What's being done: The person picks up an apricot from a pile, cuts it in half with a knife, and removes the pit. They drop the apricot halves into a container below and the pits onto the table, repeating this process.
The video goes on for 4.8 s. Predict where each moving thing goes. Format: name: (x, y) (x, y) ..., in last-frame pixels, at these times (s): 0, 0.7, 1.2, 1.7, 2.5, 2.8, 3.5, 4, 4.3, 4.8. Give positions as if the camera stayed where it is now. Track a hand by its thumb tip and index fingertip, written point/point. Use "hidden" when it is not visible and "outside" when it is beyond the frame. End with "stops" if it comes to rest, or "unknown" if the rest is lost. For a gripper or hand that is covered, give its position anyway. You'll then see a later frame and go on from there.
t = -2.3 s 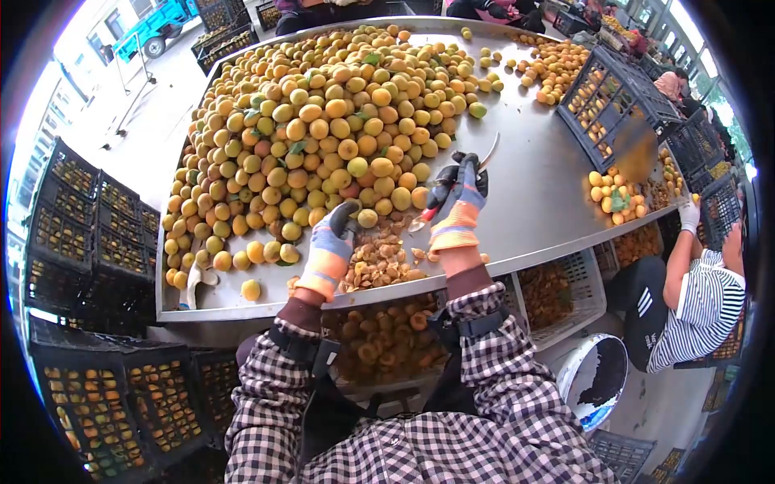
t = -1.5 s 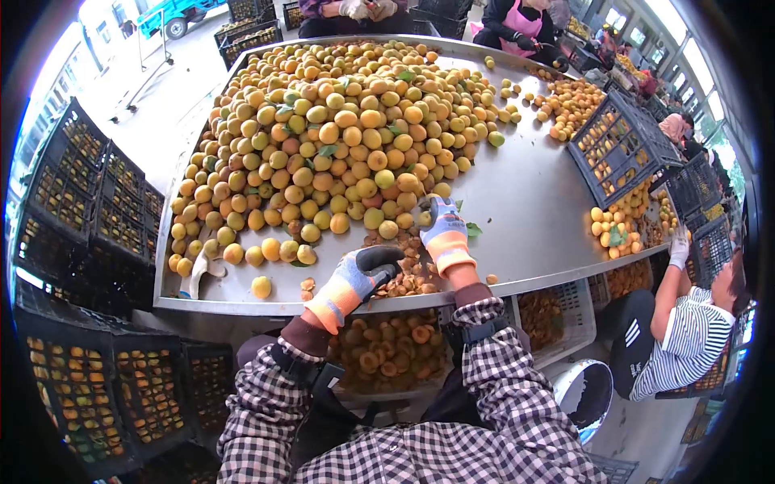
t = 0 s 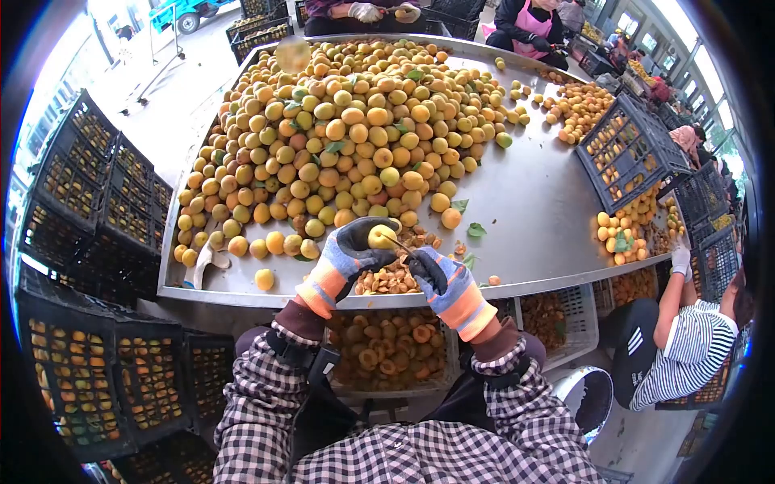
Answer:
curved knife with red handle: (403, 248) hidden hidden hidden (404, 248) (397, 239) (391, 234) (386, 231) (383, 229) (417, 213)
yellow-green apricot: (381, 237) (380, 242) (404, 237) (402, 238) (393, 239) (390, 232) (393, 226) (393, 232) stops
left hand: (394, 258)/(393, 224) (389, 262)/(386, 229) (401, 238)/(410, 228) (399, 241)/(410, 237) (397, 246)/(396, 226) (384, 229)/(406, 237) (387, 219)/(406, 228) (399, 244)/(394, 223) (394, 234)/(394, 218) (379, 242)/(377, 208)
right hand: (417, 274)/(416, 255) (408, 281)/(404, 258) (403, 270)/(401, 250) (390, 268)/(391, 241) (397, 271)/(399, 256) (392, 268)/(395, 253) (410, 264)/(414, 230) (405, 257)/(413, 216) (396, 262)/(401, 222) (407, 238)/(415, 214)

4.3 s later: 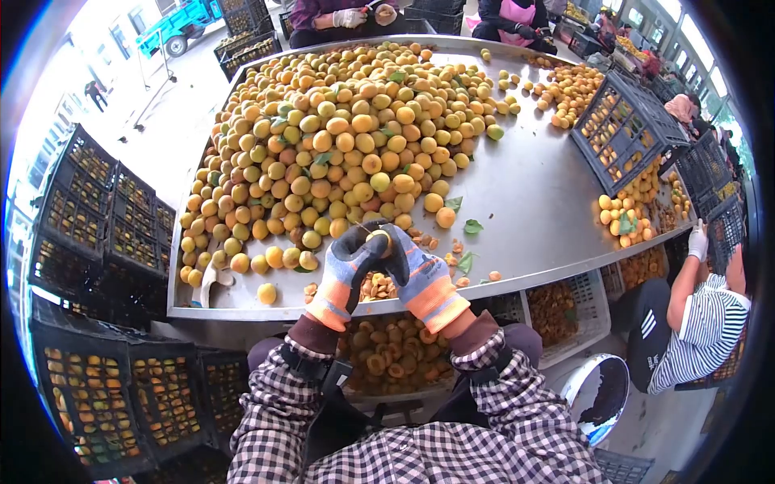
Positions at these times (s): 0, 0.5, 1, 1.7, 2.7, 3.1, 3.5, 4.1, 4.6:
curved knife with red handle: (374, 236) (407, 217) (429, 232) (488, 213) (498, 209) (507, 216) (479, 224) (416, 241) (392, 252)
yellow-green apricot: (379, 242) (379, 240) (373, 247) (407, 268) (388, 271) hidden hidden hidden hidden
orange apricot: (446, 218) (446, 218) (446, 218) (446, 218) (446, 218) (446, 218) (443, 213) (369, 238) (366, 240)
left hand: (383, 241)/(383, 224) (367, 250)/(365, 216) (379, 249)/(382, 239) (423, 278)/(420, 252) (400, 276)/(398, 266) (444, 358)/(456, 338) (450, 322)/(461, 306) (380, 248)/(369, 216) (383, 262)/(368, 221)
right hand: (390, 267)/(391, 227) (399, 242)/(405, 218) (413, 241)/(414, 219) (463, 204)/(464, 194) (490, 191)/(486, 199) (494, 199)/(493, 197) (440, 223)/(456, 205) (399, 263)/(402, 235) (402, 280)/(401, 257)

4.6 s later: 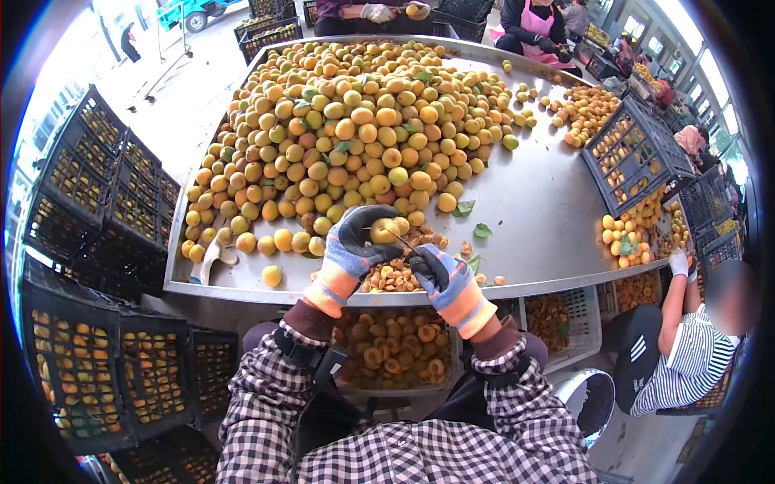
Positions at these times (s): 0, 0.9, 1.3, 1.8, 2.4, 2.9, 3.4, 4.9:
curved knife with red handle: (409, 246) (410, 248) (407, 247) (410, 247) (412, 243) (413, 240) (410, 235) (500, 218)
orange apricot: (385, 231) (392, 237) (392, 237) (396, 240) (399, 232) (409, 237) (406, 233) (429, 273)
left hand: (400, 254)/(390, 212) (401, 256)/(400, 225) (403, 254)/(405, 223) (403, 249)/(405, 226) (380, 225)/(411, 233) (405, 239)/(414, 226) (398, 247)/(404, 218) (435, 287)/(442, 258)
right hand: (416, 274)/(418, 251) (411, 272)/(413, 254) (409, 271)/(409, 257) (406, 269)/(411, 253) (397, 267)/(400, 249) (412, 261)/(429, 225) (404, 258)/(415, 226) (481, 216)/(468, 207)

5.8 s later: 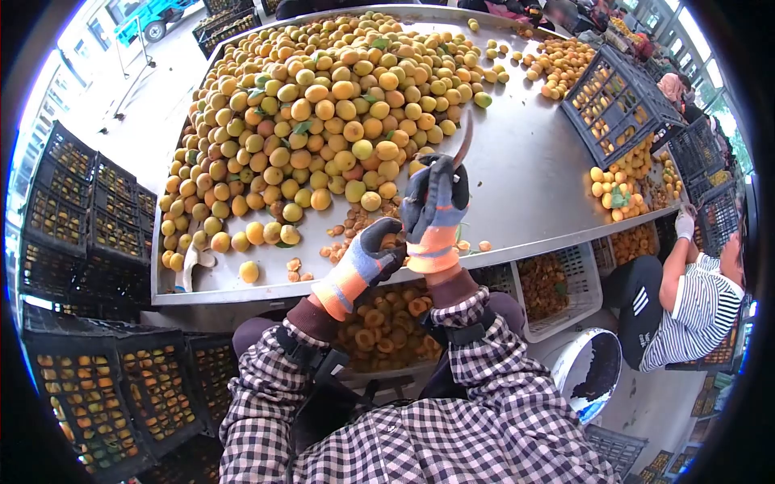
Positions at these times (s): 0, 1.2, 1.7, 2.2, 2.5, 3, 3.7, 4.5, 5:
curved knife with red handle: (457, 163) (444, 160) (446, 178) (487, 161) (492, 163) (439, 189) (391, 215) (371, 197) (380, 202)
green apricot: (371, 201) (371, 201) (371, 201) (371, 201) (376, 199) (388, 196) (375, 208) (373, 206) (373, 201)
left hand: (402, 254)/(405, 227) (402, 257)/(406, 230) (399, 250)/(399, 218) (430, 309)/(446, 280) (376, 218)/(379, 191) (382, 205)/(387, 182) (374, 220)/(382, 196) (371, 216)/(387, 199) (367, 203)/(387, 196)
right hand: (447, 160)/(429, 163) (430, 160)/(415, 164) (448, 162)/(433, 171) (468, 155)/(465, 150) (472, 165)/(468, 161) (430, 205)/(428, 188) (394, 243)/(391, 221) (378, 241)/(376, 222) (383, 238)/(381, 223)

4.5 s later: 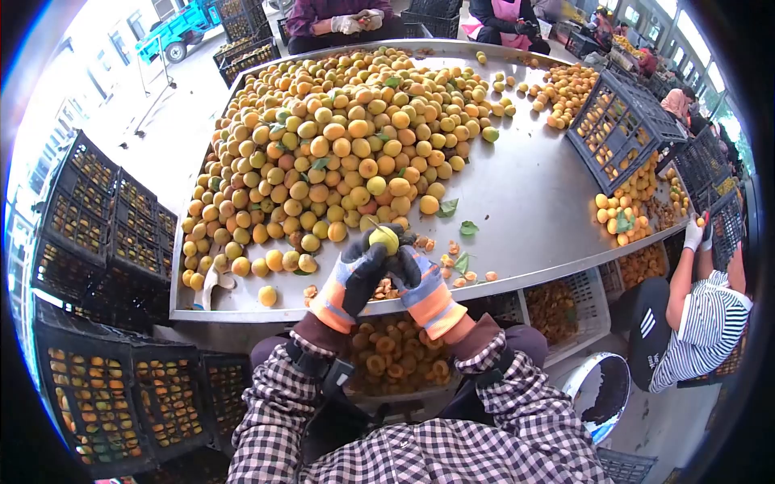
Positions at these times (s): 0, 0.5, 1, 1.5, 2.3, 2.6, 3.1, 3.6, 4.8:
curved knife with red handle: (383, 231) (391, 236) (388, 238) (384, 237) (378, 234) (382, 242) (404, 255) (497, 217) (454, 207)
green apricot: (384, 240) (384, 235) (386, 238) (377, 235) (381, 237) (379, 241) (373, 247) (410, 274) (412, 268)
left hand: (382, 248)/(397, 233) (378, 237)/(397, 230) (376, 236)/(402, 242) (370, 232)/(391, 235) (384, 240)/(390, 225) (382, 251)/(387, 225) (370, 252)/(376, 224) (421, 286)/(426, 261) (417, 282)/(416, 256)
right hand: (389, 271)/(387, 254) (394, 268)/(392, 254) (388, 270)/(391, 258) (386, 265)/(394, 249) (383, 266)/(393, 230) (385, 266)/(397, 230) (407, 283)/(399, 254) (472, 219)/(459, 212) (455, 191)/(441, 203)

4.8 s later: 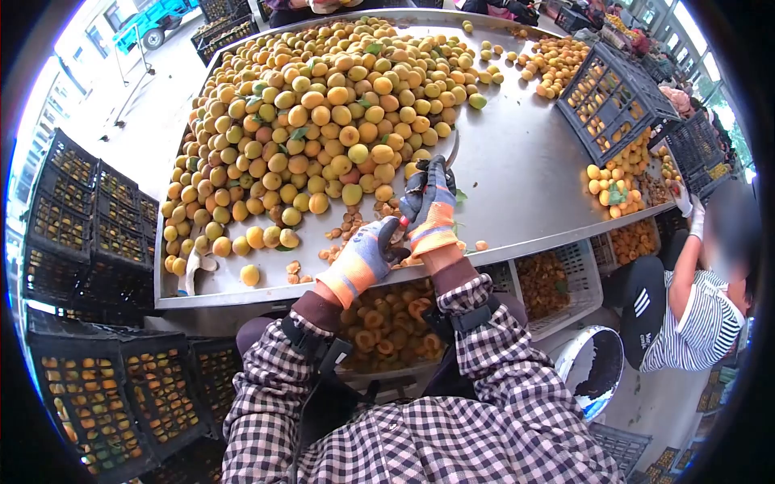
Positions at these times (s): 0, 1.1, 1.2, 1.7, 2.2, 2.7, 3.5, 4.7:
curved knife with red handle: (441, 173) (386, 193) (388, 192) (406, 201) (418, 194) (412, 196) (377, 220) (370, 226)
green apricot: (397, 238) hidden hidden (360, 223) hidden hidden hidden hidden
yellow-orange apricot: (318, 203) (318, 203) (318, 203) (318, 203) (318, 203) (325, 206) (343, 214) (344, 219)
left hand: (404, 253)/(402, 225) (375, 233)/(380, 202) (373, 234)/(379, 205) (364, 227)/(379, 215) (411, 314)/(427, 289) (315, 211)/(313, 197) (344, 227)/(351, 198) (356, 234)/(357, 204)
right hand: (441, 156)/(427, 168) (374, 227)/(385, 196) (377, 229)/(384, 197) (407, 224)/(409, 191) (413, 217)/(412, 195) (406, 217)/(409, 196) (384, 247)/(386, 229) (373, 255)/(369, 233)

